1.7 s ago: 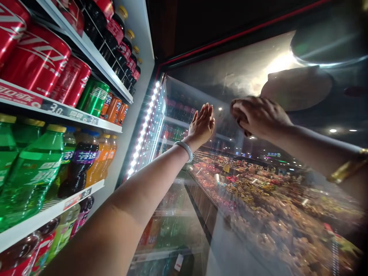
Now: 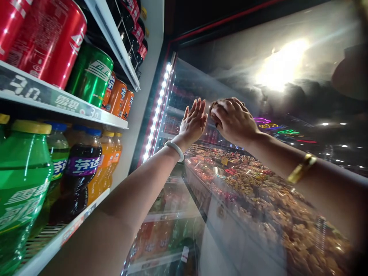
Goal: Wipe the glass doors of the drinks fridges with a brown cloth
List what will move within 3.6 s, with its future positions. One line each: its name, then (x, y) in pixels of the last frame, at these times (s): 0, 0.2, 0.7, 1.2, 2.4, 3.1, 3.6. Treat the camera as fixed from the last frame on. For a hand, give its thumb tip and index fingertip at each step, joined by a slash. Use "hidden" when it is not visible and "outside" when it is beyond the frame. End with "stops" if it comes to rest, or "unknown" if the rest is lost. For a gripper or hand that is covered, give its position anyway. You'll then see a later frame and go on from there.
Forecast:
brown cloth: (215, 110) (224, 106) (213, 102) (196, 110) (203, 145) (242, 157) (245, 170)
left hand: (207, 116)/(206, 100) (203, 117)/(203, 101) (193, 124)/(194, 109) (185, 125)/(187, 112) (188, 149)/(186, 132) (223, 178)/(224, 155) (226, 183)/(223, 157)
right hand: (220, 118)/(214, 108) (224, 109)/(218, 103) (211, 108)/(207, 100) (193, 119)/(190, 111) (196, 157)/(189, 146) (233, 175)/(228, 155) (240, 188)/(237, 173)

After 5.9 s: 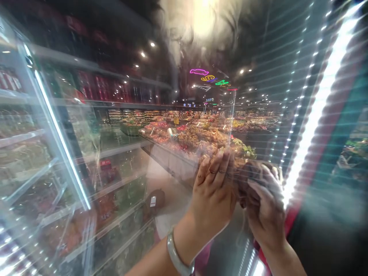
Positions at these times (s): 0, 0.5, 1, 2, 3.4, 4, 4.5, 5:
brown cloth: hidden (242, 184) (234, 182) (194, 180) (163, 179) (131, 201) (117, 212) (143, 214)
left hand: (232, 185)/(235, 158) (202, 189)/(209, 166) (189, 194)/(190, 172) (159, 202)/(156, 182) (123, 205)/(108, 188) (112, 207)/(100, 189) (96, 221)/(83, 203) (122, 233)/(98, 220)

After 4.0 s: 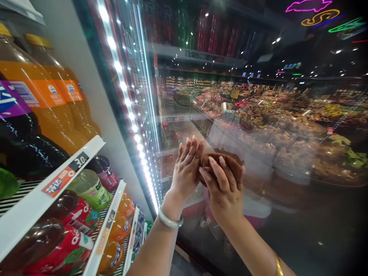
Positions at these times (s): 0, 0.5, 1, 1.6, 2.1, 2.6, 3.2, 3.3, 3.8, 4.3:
brown cloth: (222, 165) (205, 168) (231, 180) (215, 178) (207, 174) (219, 177) (254, 187) (256, 195) (264, 199) (272, 202)
left hand: (199, 162)/(200, 144) (183, 166)/(181, 151) (197, 182)/(190, 167) (193, 177)/(193, 163) (191, 181)/(190, 168) (197, 183)/(192, 171) (215, 189)/(215, 175) (218, 191)/(221, 178) (223, 192)/(220, 180) (237, 198)/(238, 185)
right hand: (214, 177)/(206, 167) (202, 182)/(192, 173) (218, 189)/(208, 183) (205, 185)/(199, 179) (202, 185)/(195, 179) (214, 187)/(206, 182) (240, 196)/(232, 190) (243, 200)/(235, 195) (256, 207)/(247, 201) (265, 211)/(255, 204)

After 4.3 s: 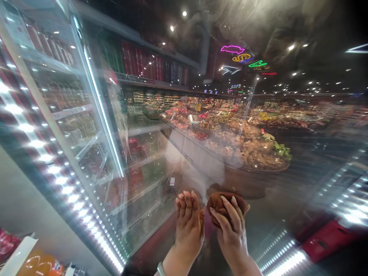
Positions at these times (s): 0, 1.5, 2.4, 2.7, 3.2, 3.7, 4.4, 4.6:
brown cloth: (227, 205) (267, 222) (260, 244) (245, 234) (247, 232) (241, 239) (224, 238) (228, 245)
left hand: (199, 211)/(195, 198) (233, 233)/(237, 217) (216, 235)/(222, 225) (210, 236)/(216, 224) (202, 235)/(205, 223) (197, 234)/(201, 223) (192, 240)/(197, 228) (188, 238)/(193, 228)
right hand: (223, 216)/(213, 212) (255, 235)/(256, 230) (249, 255)/(244, 245) (238, 252)/(232, 244) (237, 249)/(229, 241) (229, 250)/(223, 244) (215, 254)/(207, 254) (218, 257)/(209, 255)

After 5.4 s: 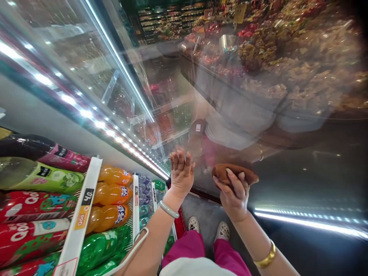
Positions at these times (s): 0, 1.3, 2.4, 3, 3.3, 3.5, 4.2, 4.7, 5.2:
brown cloth: (234, 174) (209, 176) (244, 169) (232, 169) (274, 184) (236, 174) (264, 184) (349, 181) outside
red-framed glass fridge door: (224, 103) (224, 103) (224, 103) (224, 103) (224, 103) (224, 103) (224, 103) (224, 103) (225, 71)
left hand: (190, 164)/(189, 156) (181, 166)/(172, 157) (208, 168)/(204, 161) (205, 167)/(202, 161) (219, 173)/(226, 168) (213, 173)/(218, 167) (237, 178)/(248, 171) (278, 179)/(307, 169) (352, 217)/outside
right hand: (216, 179)/(209, 178) (208, 187)/(196, 183) (235, 179)/(224, 174) (224, 177)/(215, 175) (240, 186)/(246, 176) (229, 182)/(219, 177) (262, 193)/(255, 183) (312, 181)/(322, 175) (365, 227)/outside

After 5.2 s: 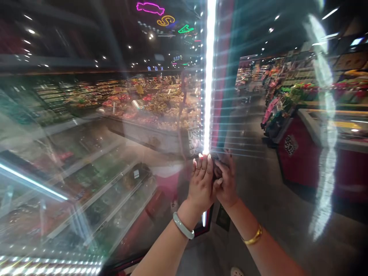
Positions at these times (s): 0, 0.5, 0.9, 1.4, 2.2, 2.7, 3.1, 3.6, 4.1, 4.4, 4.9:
brown cloth: (220, 165) (219, 163) (216, 149) (230, 141) outside hidden hidden hidden hidden hidden hidden
red-framed glass fridge door: (121, 134) (96, 122) (81, 124) (100, 138) (109, 174) hidden hidden hidden hidden hidden hidden
left hand: (217, 180)/(210, 160) (226, 179)/(212, 158) (226, 178)/(208, 159) (248, 204)/(225, 176) outside unknown
right hand: (215, 182)/(213, 164) (223, 180)/(220, 169) (220, 157)/(219, 142) (235, 152)/(234, 132) outside unknown

